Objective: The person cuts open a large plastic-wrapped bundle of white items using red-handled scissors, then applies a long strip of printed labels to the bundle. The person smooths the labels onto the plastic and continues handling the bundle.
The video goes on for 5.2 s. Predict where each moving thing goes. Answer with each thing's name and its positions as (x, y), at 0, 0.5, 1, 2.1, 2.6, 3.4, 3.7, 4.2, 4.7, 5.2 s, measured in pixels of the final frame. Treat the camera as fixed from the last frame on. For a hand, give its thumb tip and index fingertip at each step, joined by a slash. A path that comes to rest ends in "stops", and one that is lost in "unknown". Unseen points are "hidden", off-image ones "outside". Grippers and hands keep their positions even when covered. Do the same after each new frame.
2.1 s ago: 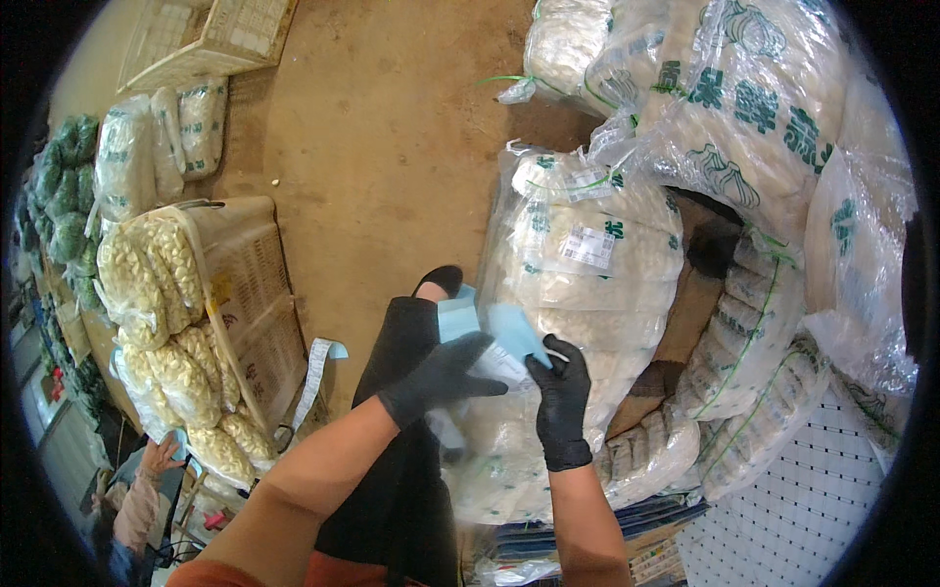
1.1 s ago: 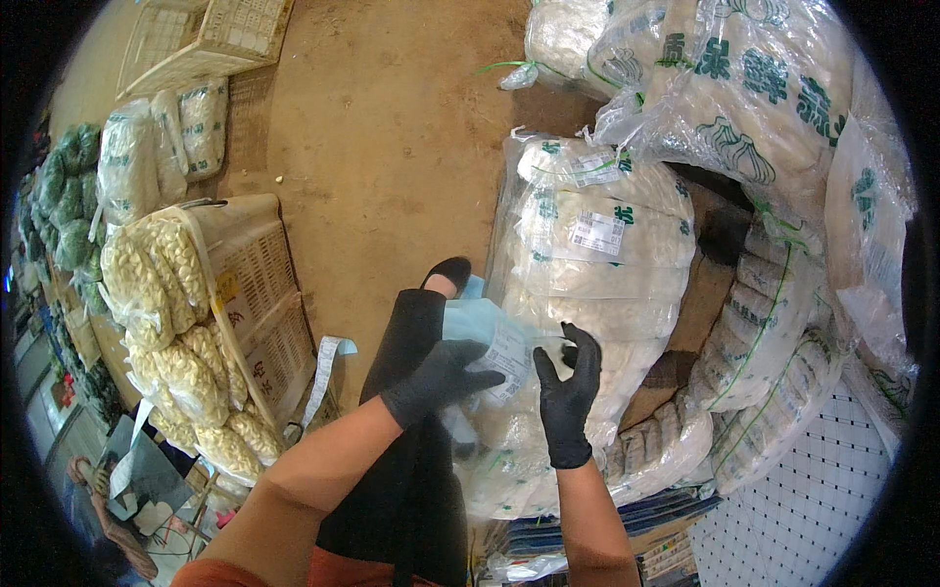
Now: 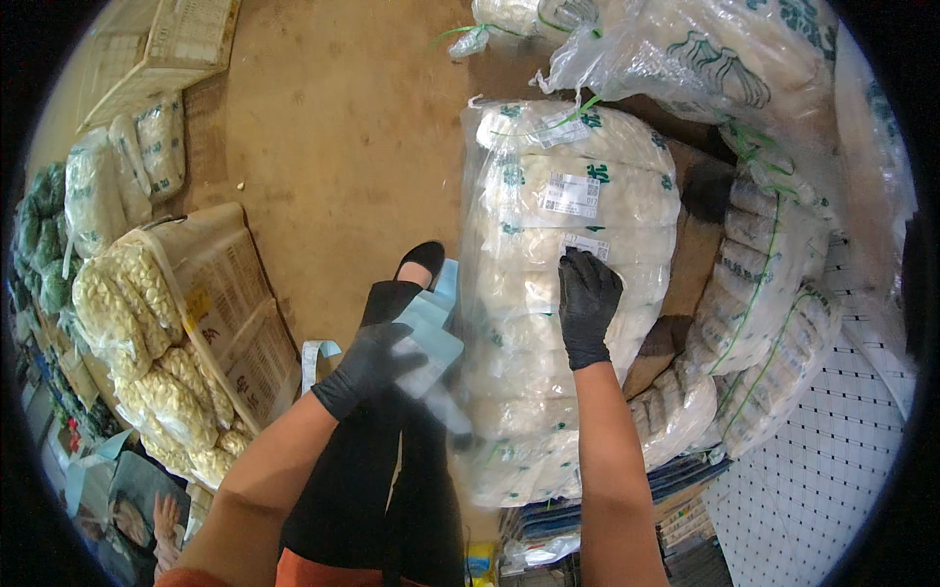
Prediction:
long label strip with blue backing: (429, 335) (453, 342) (491, 345) (406, 339) (470, 257) (451, 272) (455, 277) (440, 285) (475, 372) (519, 401)
white printed label: hidden hidden (511, 389) (598, 335) (633, 302) (639, 298) (576, 289) (576, 278) (581, 293) (581, 293)
left hand: (417, 357)/(412, 334) (458, 374)/(448, 333) (470, 414)/(468, 401) (472, 398)/(482, 351) (575, 285)/(590, 269) (527, 317)/(525, 312) (534, 324)/(530, 322) (494, 341)/(507, 323) (499, 350)/(491, 328) (489, 462)/(484, 434)
right hand: (573, 269)/(576, 258) (528, 342)/(544, 317) (541, 379)/(546, 375) (618, 343)/(618, 334) (647, 324)/(651, 316) (643, 318)/(648, 310) (561, 315)/(566, 298) (538, 309)/(551, 275) (495, 414)/(492, 399) (567, 421)/(583, 388)

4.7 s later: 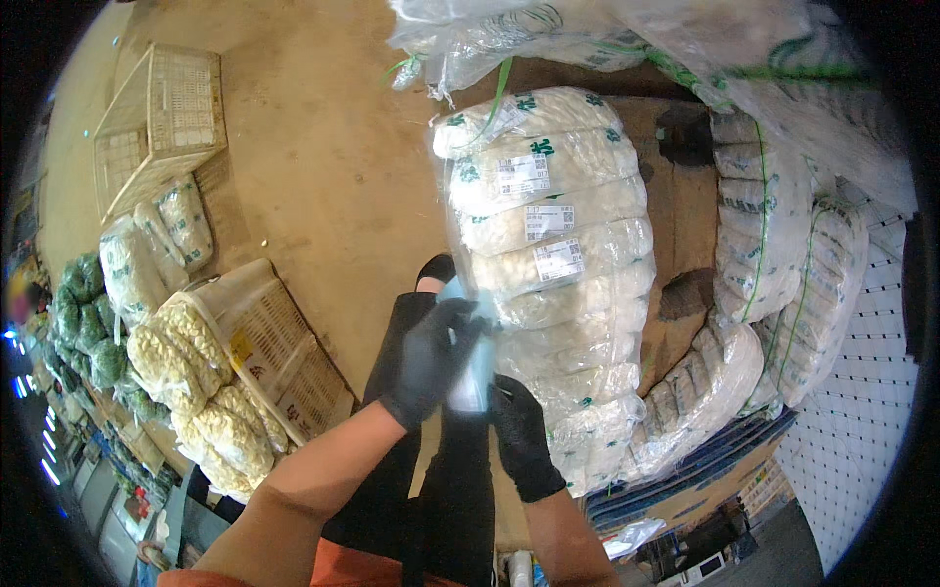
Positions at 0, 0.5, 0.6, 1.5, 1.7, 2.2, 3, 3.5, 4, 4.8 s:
long label strip with blue backing: (470, 352) (518, 374) (514, 378) (436, 385) (431, 375) (434, 331) (451, 342) (456, 347) (499, 383) (494, 391)
white printed label: hidden (527, 411) (526, 412) (567, 369) (610, 316) (556, 313) (544, 304) stops
left hand: (479, 325)/(470, 307) (505, 439)/(499, 414) (503, 444)/(496, 419) (438, 435)/(441, 412) (520, 393)/(533, 352) (463, 359)/(463, 343) (476, 361)/(473, 341) (483, 373)/(491, 343) (506, 431)/(500, 397) (487, 435)/(493, 411)
right hand: (503, 392)/(500, 379) (566, 385)/(579, 350) (565, 385)/(582, 350) (585, 358)/(583, 352) (614, 329)/(617, 318) (549, 332)/(554, 325) (567, 296)/(569, 280) (677, 308)/(674, 298) (537, 407)/(541, 390) (526, 415)/(535, 403)

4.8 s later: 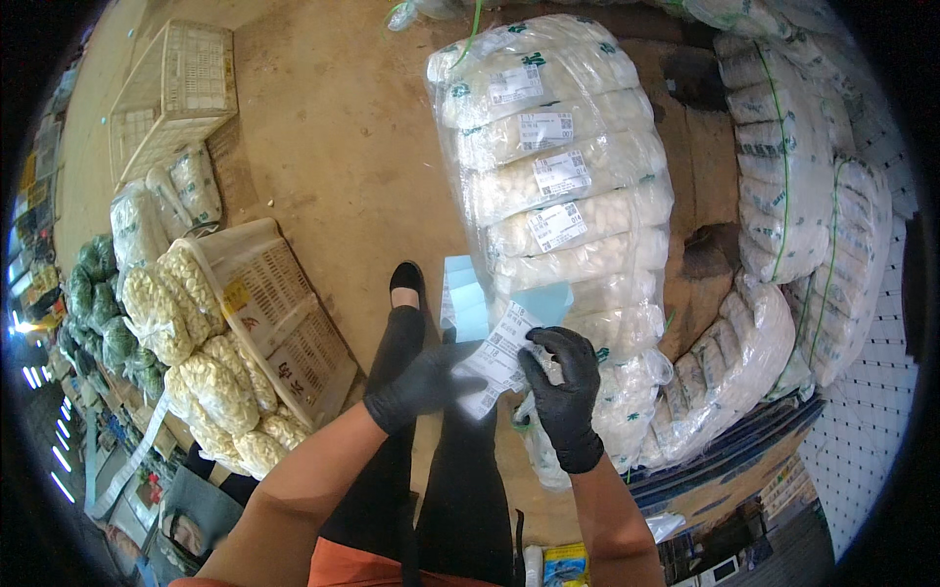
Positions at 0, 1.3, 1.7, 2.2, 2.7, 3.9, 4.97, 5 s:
long label strip with blue backing: (492, 326) (492, 369) (492, 370) (464, 306) (482, 376) (453, 371) (471, 333) (471, 334)
white printed label: (514, 332) (590, 267) (579, 261) stops
white printed label: hidden hidden hidden hidden (500, 408) (481, 442) (577, 300) (577, 299)
left hand: (484, 384)/(492, 355) (538, 309)/(565, 279) (534, 311)/(555, 287) (510, 341)/(535, 314) (496, 372)/(485, 336) (449, 444)/(463, 429) (537, 373)/(553, 343) (537, 373)/(551, 345)
right hand: (528, 355)/(538, 337) (585, 290)/(586, 278) (566, 289)/(572, 272) (604, 261)/(605, 248) (533, 402)/(539, 376) (508, 427)/(509, 420) (573, 318)/(578, 310) (572, 317)/(577, 308)

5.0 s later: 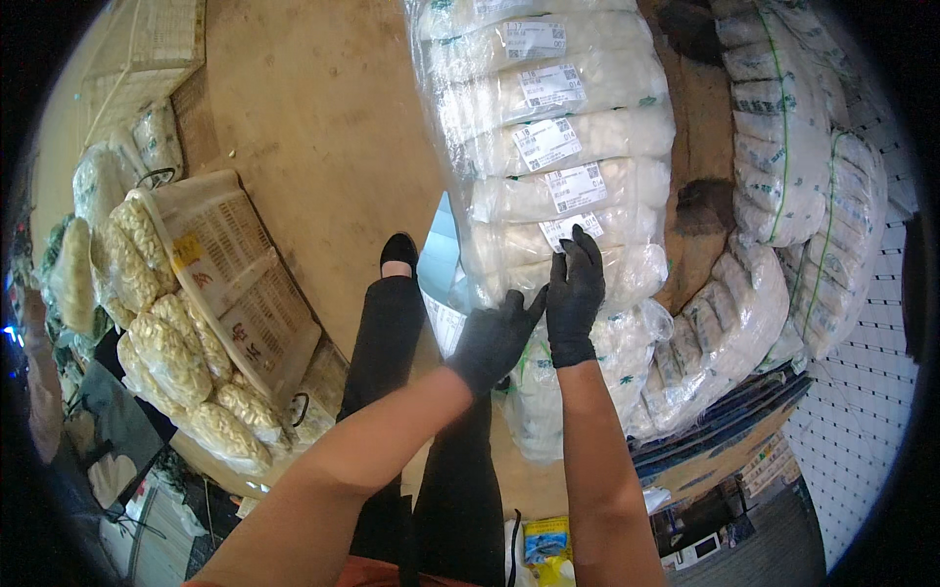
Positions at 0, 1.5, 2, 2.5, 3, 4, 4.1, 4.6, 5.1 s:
long label strip with blue backing: (444, 279) (497, 357) (475, 349) (485, 344) (487, 356) (458, 353) (452, 358) (437, 348) (375, 323)
white printed label: hidden (518, 395) (498, 405) (521, 369) (540, 363) (483, 352) (486, 372) (463, 448) (585, 367)
left hand: (521, 325)/(538, 292) (478, 413)/(482, 389) (469, 413)/(470, 395) (482, 431)/(489, 408) (478, 435)/(478, 407) (450, 437)/(445, 412) (449, 443)/(443, 418) (453, 447)/(447, 432) (408, 407)/(404, 381)
right hand: (562, 258)/(568, 246) (536, 411)/(566, 370) (493, 424)/(511, 407) (512, 408)/(516, 405) (534, 398)/(557, 384) (523, 434)/(546, 420) (484, 436)/(493, 418) (470, 445)/(474, 433) (611, 377)/(602, 376)

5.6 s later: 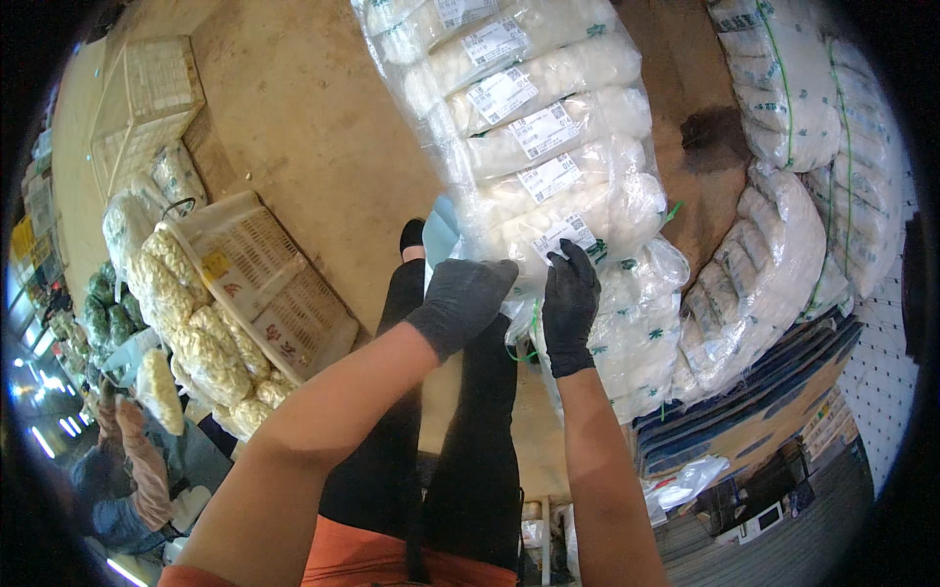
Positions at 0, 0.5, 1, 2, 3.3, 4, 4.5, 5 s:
long label strip with blue backing: (441, 238) (449, 234) (440, 249) (496, 398) (564, 480) (525, 484) (505, 452) (500, 382)
white printed label: hidden hidden hidden (510, 453) (613, 494) (559, 521) (634, 435) (626, 416)
left hand: (497, 283)/(506, 275) (504, 286)/(513, 273) (504, 308)/(505, 286) (492, 438)/(487, 416) (582, 517)/(578, 500) (558, 513)/(551, 509) (553, 456)/(558, 439) (542, 392)/(547, 380)
right hand: (555, 269)/(555, 258) (541, 238)/(555, 198) (567, 300)/(567, 274) (529, 443)/(529, 436) (613, 496)/(623, 477) (565, 511)/(563, 508) (650, 434)/(645, 427) (629, 420)/(632, 416)

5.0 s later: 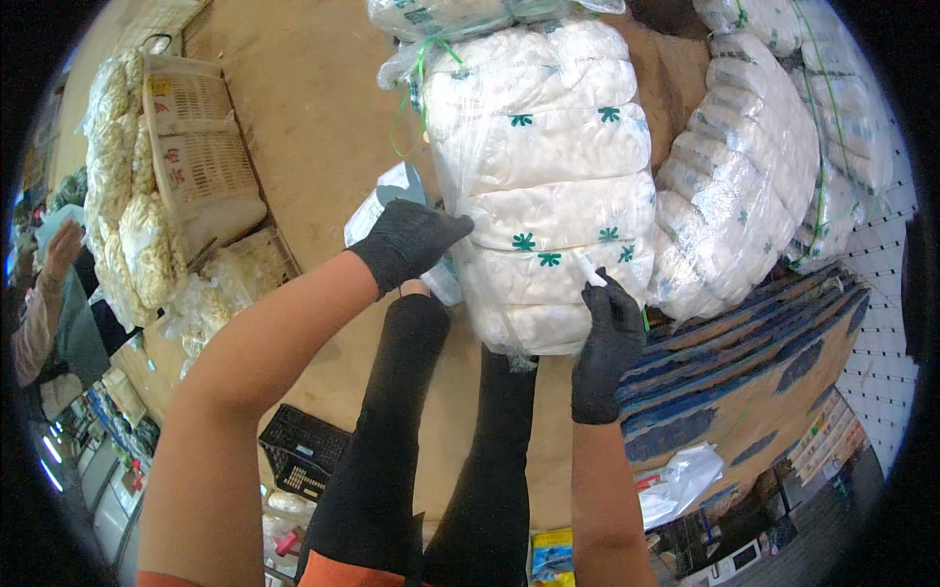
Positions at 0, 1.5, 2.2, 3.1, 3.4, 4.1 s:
long label strip with blue backing: (385, 208) (415, 160) (395, 180) (425, 270) (432, 286) (431, 277)
white printed label: (589, 270) (541, 211) (541, 211) (529, 207) (523, 200) (525, 201)
left hand: (448, 239)/(459, 230) (516, 185)/(545, 165) (468, 227)/(477, 210) (496, 352)/(496, 337) (495, 355)/(494, 343) (474, 380)/(470, 371)
right hand: (596, 295)/(601, 287) (733, 166)/(744, 150) (791, 223)/(805, 219) (594, 346)/(592, 338) (595, 405)/(588, 393) (597, 391)/(599, 393)

